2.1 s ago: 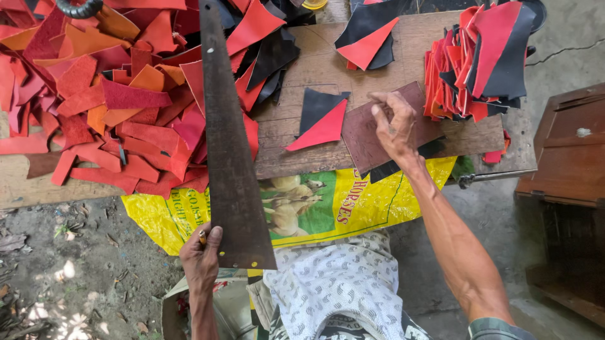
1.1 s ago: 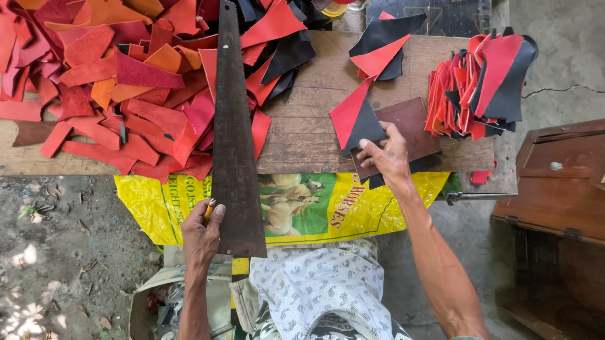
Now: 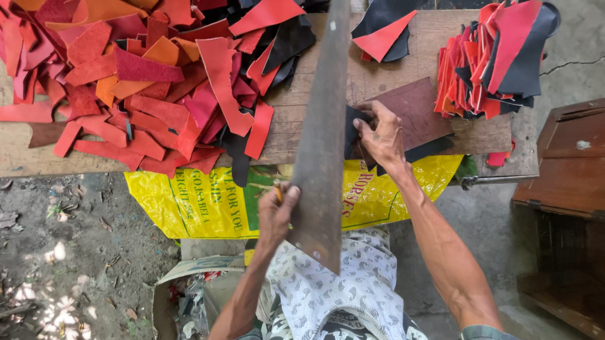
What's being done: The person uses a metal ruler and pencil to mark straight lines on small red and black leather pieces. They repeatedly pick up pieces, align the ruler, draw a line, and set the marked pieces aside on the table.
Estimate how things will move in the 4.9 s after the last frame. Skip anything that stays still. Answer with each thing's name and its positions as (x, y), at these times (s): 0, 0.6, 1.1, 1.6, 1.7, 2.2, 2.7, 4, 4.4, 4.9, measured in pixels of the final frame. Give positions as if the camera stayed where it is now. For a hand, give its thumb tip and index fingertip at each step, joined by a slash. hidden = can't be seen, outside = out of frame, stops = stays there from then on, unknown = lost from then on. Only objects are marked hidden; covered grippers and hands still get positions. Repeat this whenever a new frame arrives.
long metal saw blade ruler: (321, 156) (330, 160) (331, 155) (320, 152) (315, 154) (321, 175) (328, 161) (330, 154) stops
yellow pencil: (279, 194) (297, 196) (295, 191) (285, 181) (282, 184) (280, 210) (291, 194) (244, 164) (286, 116) (301, 110)
pointed red and black leather piece: (353, 127) (352, 118) (352, 119) (331, 115) (329, 115) (316, 103) (320, 107) stops
left hand: (296, 189)/(301, 191) (312, 195)/(312, 195) (310, 190)/(309, 187) (303, 183)/(308, 184) (299, 188)/(305, 188) (299, 209)/(303, 209) (307, 194)/(305, 199) (258, 166)/(268, 167) (303, 119)/(300, 115) (311, 113)/(306, 110)
right hand: (357, 121)/(359, 107) (357, 123)/(358, 109) (361, 118)/(353, 104) (340, 109)/(329, 94) (340, 108)/(325, 88) (341, 111)/(331, 94) (342, 117)/(328, 88) (319, 138)/(324, 85) (323, 136)/(327, 85) (323, 135)/(326, 84)

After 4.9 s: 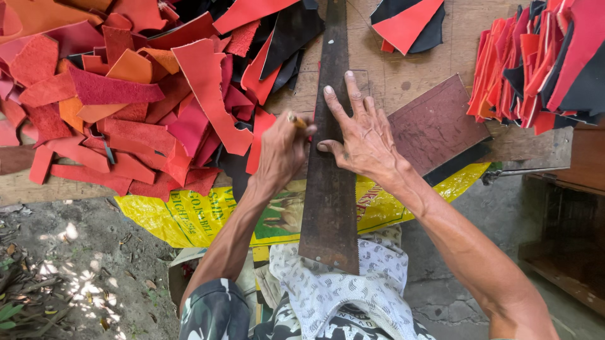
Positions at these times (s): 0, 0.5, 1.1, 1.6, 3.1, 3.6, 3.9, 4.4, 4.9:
long metal saw blade ruler: (332, 159) (331, 159) (331, 160) (268, 148) (238, 103) (238, 103) (238, 103) (238, 103) (235, 108)
yellow pencil: (300, 123) (300, 88) (287, 176) hidden (271, 139) (324, 112) (374, 51) (216, 157) (207, 185)
pointed red and black leather piece: (322, 130) (322, 130) (322, 130) (322, 130) (322, 130) (353, 111) (421, 46) (414, 9) (414, 9)
broad red and black leather piece: (580, 55) (580, 55) (580, 55) (580, 55) (580, 55) (580, 55) (580, 55) (573, 87) (591, 79)
left hand: (311, 125)/(306, 123) (312, 101)/(306, 98) (290, 179)/(289, 178) (245, 221)/(244, 215) (276, 156)/(271, 147) (332, 126)/(319, 115) (402, 73)/(392, 60) (244, 171)/(212, 149) (236, 194)/(207, 184)
right hand: (326, 148)/(329, 89) (324, 149)/(328, 89) (321, 148)/(331, 89) (352, 136)/(368, 94) (365, 140)/(371, 119) (377, 147)/(383, 122) (517, 161)/(532, 150) (538, 122)/outside (578, 94)/outside

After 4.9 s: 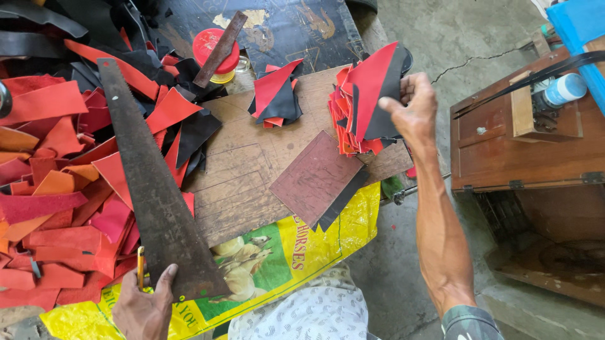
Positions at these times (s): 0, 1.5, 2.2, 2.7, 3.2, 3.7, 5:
long metal saw blade ruler: (154, 194) (150, 196) (146, 191) (145, 191) (140, 195) (69, 229) (127, 226)
yellow pencil: (141, 268) (135, 257) (139, 257) (134, 259) (125, 255) (95, 337) (131, 316)
broad red and black leather piece: (380, 92) (246, 170) (271, 170) (268, 171) stops
left hand: (171, 268)/(141, 267) (153, 255)/(145, 267) (156, 254)/(149, 267) (157, 253)/(148, 264) (145, 252)/(145, 254) (114, 315)/(117, 330) (145, 304)/(149, 315)
right hand: (378, 102)/(397, 83) (260, 162)/(276, 130) (288, 158)/(293, 138) (280, 177)/(284, 155) (273, 198)/(280, 155) (268, 181)/(288, 149) (289, 188)/(282, 150)

